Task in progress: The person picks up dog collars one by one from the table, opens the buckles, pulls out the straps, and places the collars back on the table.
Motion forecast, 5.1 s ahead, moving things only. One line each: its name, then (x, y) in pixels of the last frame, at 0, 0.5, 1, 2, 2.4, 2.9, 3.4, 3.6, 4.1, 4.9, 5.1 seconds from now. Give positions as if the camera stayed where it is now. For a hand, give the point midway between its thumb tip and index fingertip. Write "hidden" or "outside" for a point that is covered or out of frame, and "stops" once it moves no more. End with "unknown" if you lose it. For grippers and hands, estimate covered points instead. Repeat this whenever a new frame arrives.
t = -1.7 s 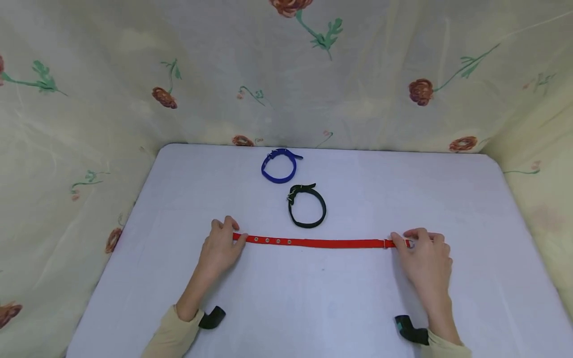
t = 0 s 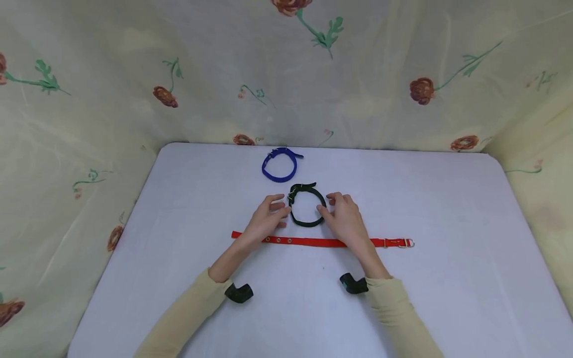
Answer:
dark green dog collar: (307, 206) (308, 205) (306, 214) (309, 252) (308, 258) (310, 262) (312, 266) (313, 268) (315, 269) stops
left hand: (297, 198) (300, 199) (297, 206) (302, 238) (304, 244) (308, 246) (313, 250) (314, 252) (315, 250) (310, 247) (315, 250)
right hand: (332, 200) (330, 201) (329, 209) (330, 245) (330, 250) (327, 248) (318, 252) stops

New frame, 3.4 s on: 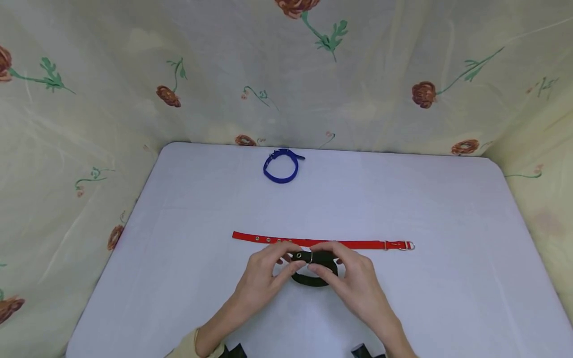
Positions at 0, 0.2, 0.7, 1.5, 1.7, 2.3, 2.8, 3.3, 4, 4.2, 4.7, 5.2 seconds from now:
dark green dog collar: (313, 267) (314, 269) (316, 270) (322, 270) (320, 270) (321, 271) (325, 271) (321, 269) (320, 272) (315, 268) (307, 262) (307, 263)

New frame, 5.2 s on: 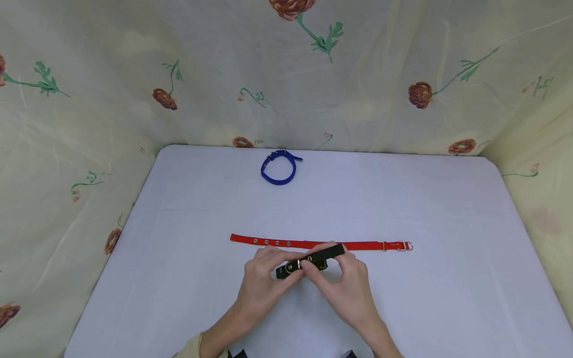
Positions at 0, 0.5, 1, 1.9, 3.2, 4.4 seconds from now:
dark green dog collar: (305, 265) (304, 266) (306, 270) (309, 275) stops

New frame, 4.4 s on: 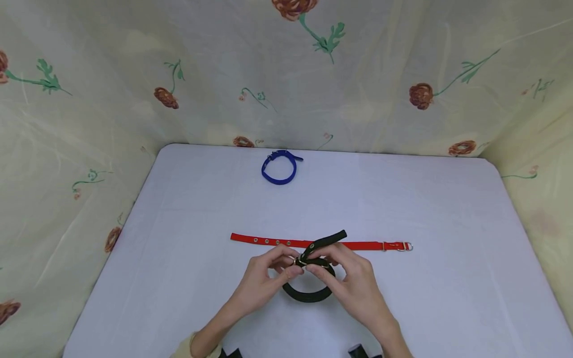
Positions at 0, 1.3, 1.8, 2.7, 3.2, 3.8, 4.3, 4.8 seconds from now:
dark green dog collar: (309, 277) (311, 276) (306, 278) (310, 279) (309, 279) (313, 280) (315, 291) (318, 289)
left hand: (312, 258) (310, 257) (311, 256) (309, 255) (309, 255) (305, 254) (300, 254) (287, 245)
right hand: (318, 257) (328, 248) (322, 253) (323, 253) (323, 253) (335, 246) (346, 240) (360, 233)

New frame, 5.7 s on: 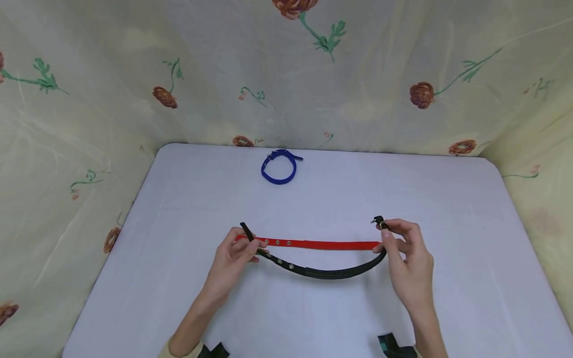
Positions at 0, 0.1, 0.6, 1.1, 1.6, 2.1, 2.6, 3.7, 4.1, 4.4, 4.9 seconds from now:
dark green dog collar: (322, 274) (322, 272) (321, 257) (321, 253) (321, 247) (321, 239) (321, 233) stops
left hand: (271, 237) (269, 236) (260, 233) (253, 227) (250, 227) (251, 226) (250, 223) stops
right hand: (388, 223) (391, 222) (400, 220) (409, 221) (415, 220) (412, 220) (406, 221) (394, 227) (394, 228) (395, 230) (399, 227)

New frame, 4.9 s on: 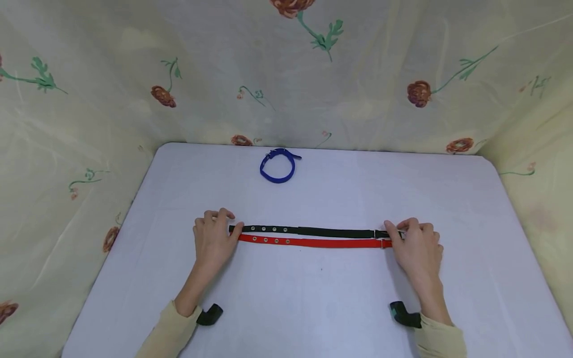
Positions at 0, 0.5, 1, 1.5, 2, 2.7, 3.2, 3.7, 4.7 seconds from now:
left hand: (252, 219) (244, 228) (248, 231) (248, 235) (245, 233) (247, 228) (254, 220) stops
right hand: (397, 225) (410, 236) (407, 240) (405, 241) (415, 237) (411, 234) (388, 230) (387, 232) (392, 225)

